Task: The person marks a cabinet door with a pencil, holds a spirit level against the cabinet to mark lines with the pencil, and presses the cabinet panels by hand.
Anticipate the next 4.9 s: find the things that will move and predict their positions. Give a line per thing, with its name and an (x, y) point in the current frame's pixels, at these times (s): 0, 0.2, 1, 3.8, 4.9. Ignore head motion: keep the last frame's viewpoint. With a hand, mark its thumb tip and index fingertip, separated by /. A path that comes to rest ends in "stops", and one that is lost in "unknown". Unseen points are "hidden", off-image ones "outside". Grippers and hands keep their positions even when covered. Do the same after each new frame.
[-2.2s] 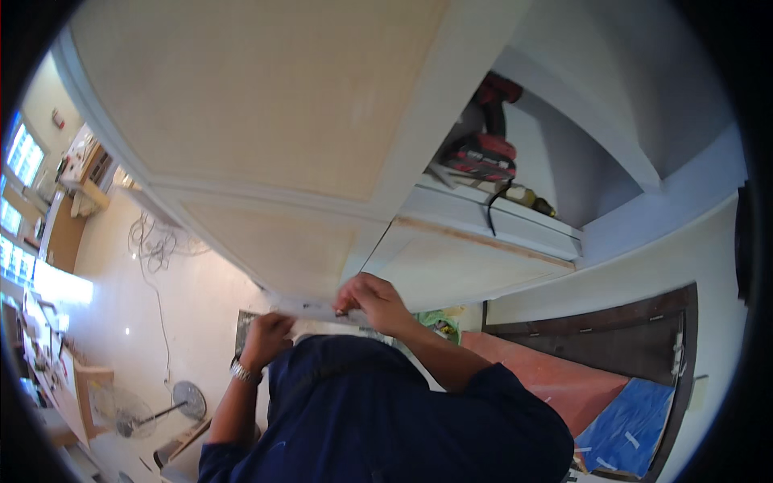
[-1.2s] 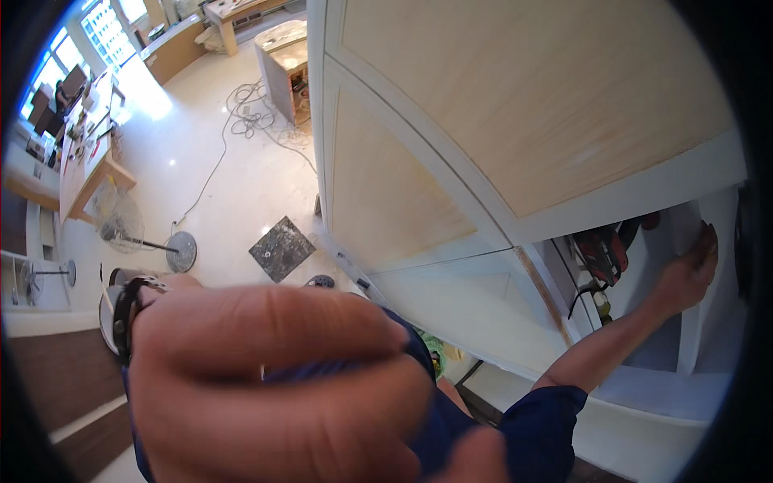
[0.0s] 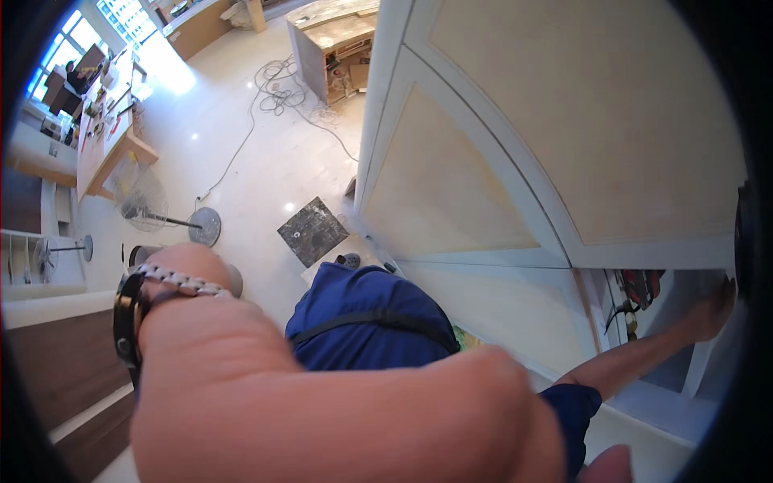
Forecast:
left hand: (493, 446)/(549, 396) (528, 332)/(557, 263) (334, 236)/(357, 224) outside outside
right hand: (730, 288)/(732, 281) (729, 292)/(731, 286) (731, 308)/(732, 308) (720, 270)/(725, 271) (721, 290)/(729, 279)

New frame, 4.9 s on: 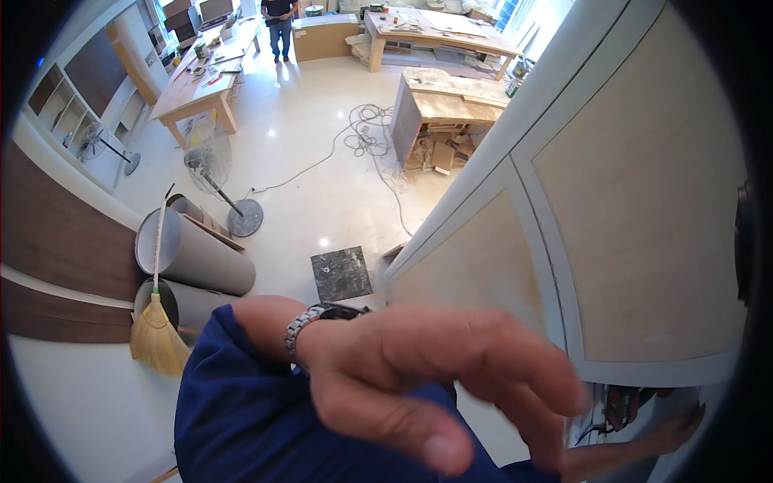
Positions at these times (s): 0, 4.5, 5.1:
left hand: (453, 472)/(543, 423) (328, 243)/(325, 256) (355, 248)/(366, 258)

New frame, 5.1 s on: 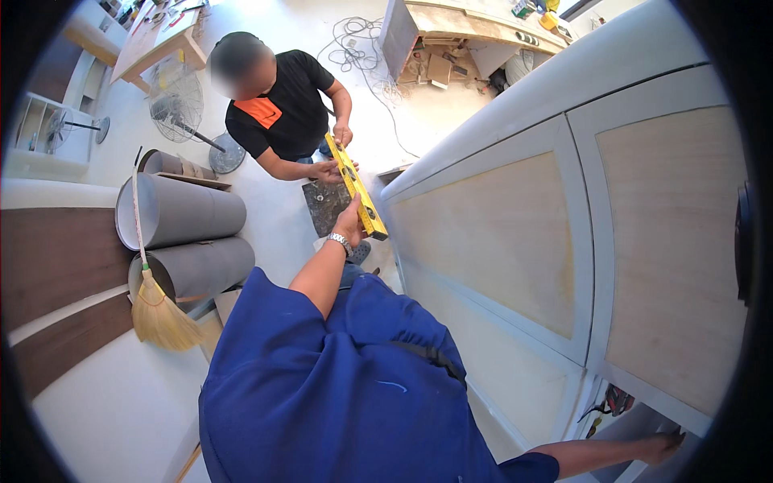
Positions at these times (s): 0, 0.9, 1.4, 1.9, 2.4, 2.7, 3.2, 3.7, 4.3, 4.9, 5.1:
yellow spirit level: (355, 186) (427, 191) (530, 210) (564, 218) (569, 219) stops
left hand: (356, 192)/(369, 201) (465, 233)/(456, 218) (543, 245)/(532, 235) (581, 258)/(561, 240) (586, 268)/(560, 236) (586, 268)/(554, 239) (587, 269)/(557, 235) (587, 272)/(560, 233) (582, 238)/(558, 202) stops

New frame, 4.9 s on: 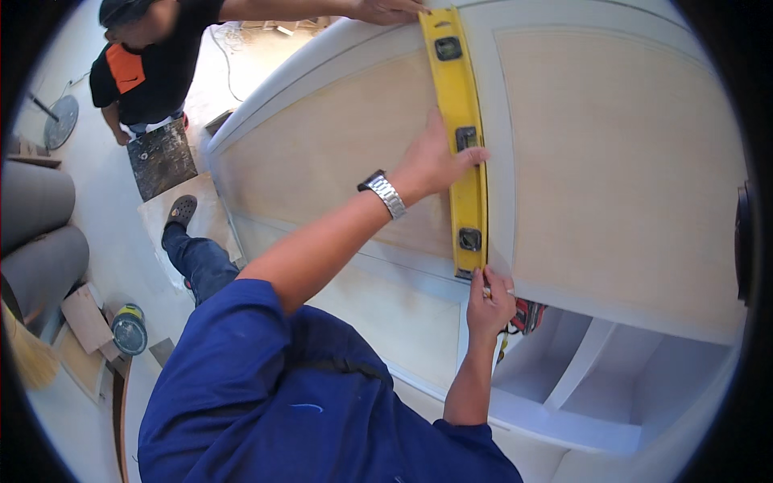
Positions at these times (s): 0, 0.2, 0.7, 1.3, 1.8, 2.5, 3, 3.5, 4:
yellow pencil: hidden hidden hidden hidden hidden hidden hidden (504, 258) (517, 80)
left hand: (484, 154)/(452, 119) (480, 153)/(447, 120) (478, 150)/(452, 123) (481, 153)/(449, 121) (483, 154)/(449, 111) (482, 179)/(458, 103) (473, 188)/(459, 101) (473, 192)/(462, 105) (472, 192)/(462, 108)
right hand: (480, 272)/(488, 270) (475, 277)/(483, 274) (472, 288)/(477, 285) (474, 285)/(479, 280) (474, 285)/(480, 281) (476, 284)/(480, 281) (476, 285)/(481, 282) (495, 266)/(504, 242) (502, 84)/(506, 63)

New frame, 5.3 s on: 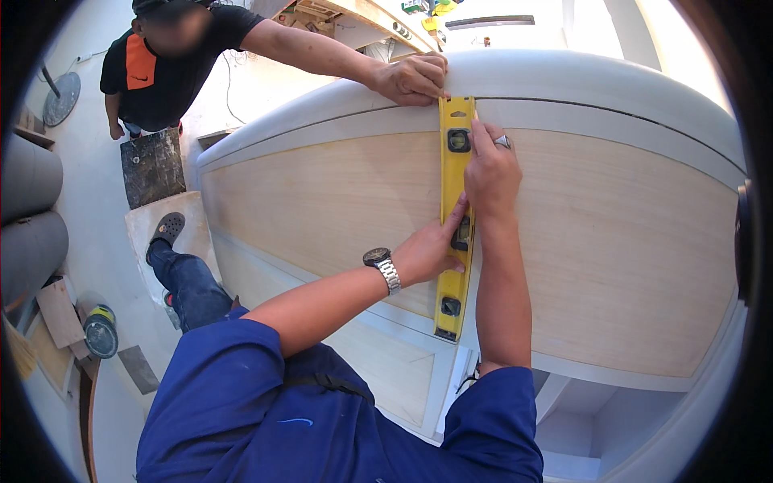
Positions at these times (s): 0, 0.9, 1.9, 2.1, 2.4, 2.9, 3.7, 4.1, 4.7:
yellow spirit level: (458, 229) (458, 230) (458, 232) (458, 231) (455, 228) (450, 230) (449, 226) (445, 220) (449, 229)
yellow pencil: (476, 120) (475, 111) (478, 118) (479, 124) (475, 192) (472, 152) (475, 178) (473, 166) (470, 128)
left hand: (459, 267)/(462, 193) (460, 267)/(458, 199) (462, 266)/(463, 214) (460, 266)/(462, 213) (459, 261)/(461, 191) (456, 259)/(461, 215) (456, 258)/(460, 195) (457, 258)/(463, 232) (455, 261)/(458, 224)
right hand: (480, 145)/(476, 125) (478, 136)/(473, 118) (479, 147)/(477, 126) (483, 152)/(477, 129) (474, 218)/(475, 197) (471, 182)/(472, 160) (471, 207)/(473, 183) (472, 197)/(470, 170) (471, 157)/(467, 137)

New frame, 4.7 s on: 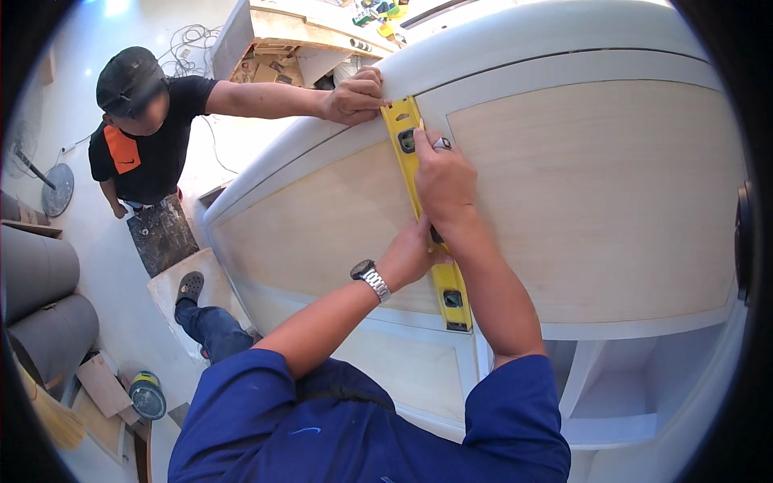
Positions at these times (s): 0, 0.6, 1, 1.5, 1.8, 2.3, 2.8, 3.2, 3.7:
yellow spirit level: (432, 227) (437, 226) (437, 226) (378, 238) (311, 235) (257, 243) (201, 253) (166, 228) (151, 163)
yellow pencil: (422, 127) (466, 231) (574, 355) (521, 355) (514, 353) (504, 349) (494, 345) (504, 349) hidden
left hand: (448, 256)/(443, 219) (447, 254)/(425, 187) (457, 245)/(421, 191) (394, 253)/(353, 207) (329, 243)/(290, 215) (266, 236)/(257, 231) (209, 245)/(213, 245) (177, 215)/(177, 220) (201, 232)/(205, 234)
right hand: (430, 154)/(421, 135) (473, 260)/(473, 238) (589, 353)/(585, 348) (539, 343)/(535, 343) (522, 336)/(518, 337) (512, 333)/(506, 339) (491, 335)/(486, 334) (503, 338)/(497, 339) (520, 355)/(520, 351)

